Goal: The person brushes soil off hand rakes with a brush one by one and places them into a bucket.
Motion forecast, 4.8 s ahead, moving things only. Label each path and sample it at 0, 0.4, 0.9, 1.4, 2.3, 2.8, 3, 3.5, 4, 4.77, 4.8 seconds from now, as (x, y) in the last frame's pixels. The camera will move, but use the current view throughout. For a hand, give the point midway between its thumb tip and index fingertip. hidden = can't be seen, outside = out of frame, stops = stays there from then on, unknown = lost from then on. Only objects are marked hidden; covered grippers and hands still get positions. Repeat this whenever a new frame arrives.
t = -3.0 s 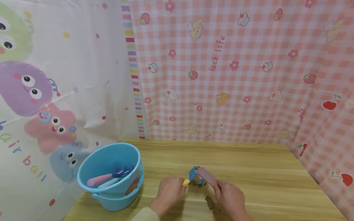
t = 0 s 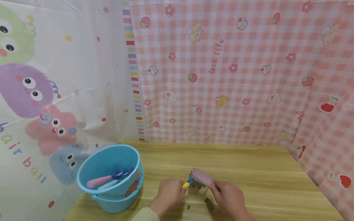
pink brush: (205, 179) (206, 180) (207, 177) (207, 179) (205, 178) (211, 174) stops

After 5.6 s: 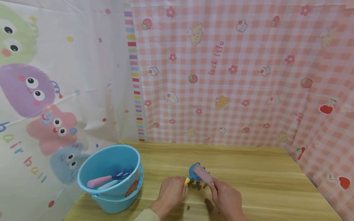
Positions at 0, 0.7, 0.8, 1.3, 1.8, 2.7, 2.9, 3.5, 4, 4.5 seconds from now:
pink brush: (205, 176) (200, 176) (202, 176) (207, 170) (216, 168) (206, 170) (209, 168) (213, 167) (203, 172) (208, 169)
right hand: (207, 178) (205, 177) (205, 178) (209, 175) (216, 172) (210, 173) (212, 172) (215, 170) (207, 173) (211, 173)

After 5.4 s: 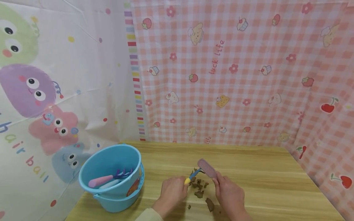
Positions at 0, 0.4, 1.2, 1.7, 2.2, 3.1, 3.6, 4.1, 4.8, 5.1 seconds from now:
pink brush: (209, 169) (200, 174) (202, 174) (202, 173) (209, 170) (205, 170) (211, 169) (212, 167) (210, 168) (204, 171)

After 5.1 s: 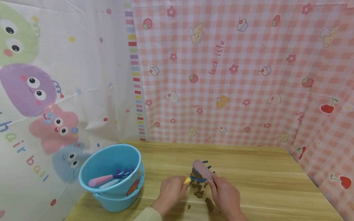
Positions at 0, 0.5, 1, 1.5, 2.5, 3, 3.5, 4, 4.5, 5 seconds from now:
right hand: (207, 174) (209, 175) (208, 177) (207, 177) (206, 178) (210, 179) (210, 176) (209, 178) (211, 177) (213, 178)

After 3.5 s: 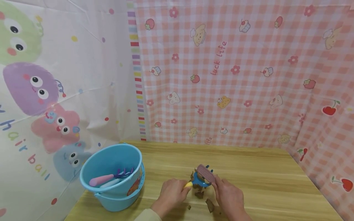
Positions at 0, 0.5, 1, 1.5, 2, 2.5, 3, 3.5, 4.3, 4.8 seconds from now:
blue hand rake with yellow handle: (195, 182) (196, 182) (196, 183) (196, 183) (193, 180) (191, 177) (191, 177) (190, 176) (194, 180) (195, 181)
right hand: (211, 176) (210, 179) (212, 178) (214, 179) (214, 181) (212, 185) (216, 181) (218, 184) (213, 179) (208, 180)

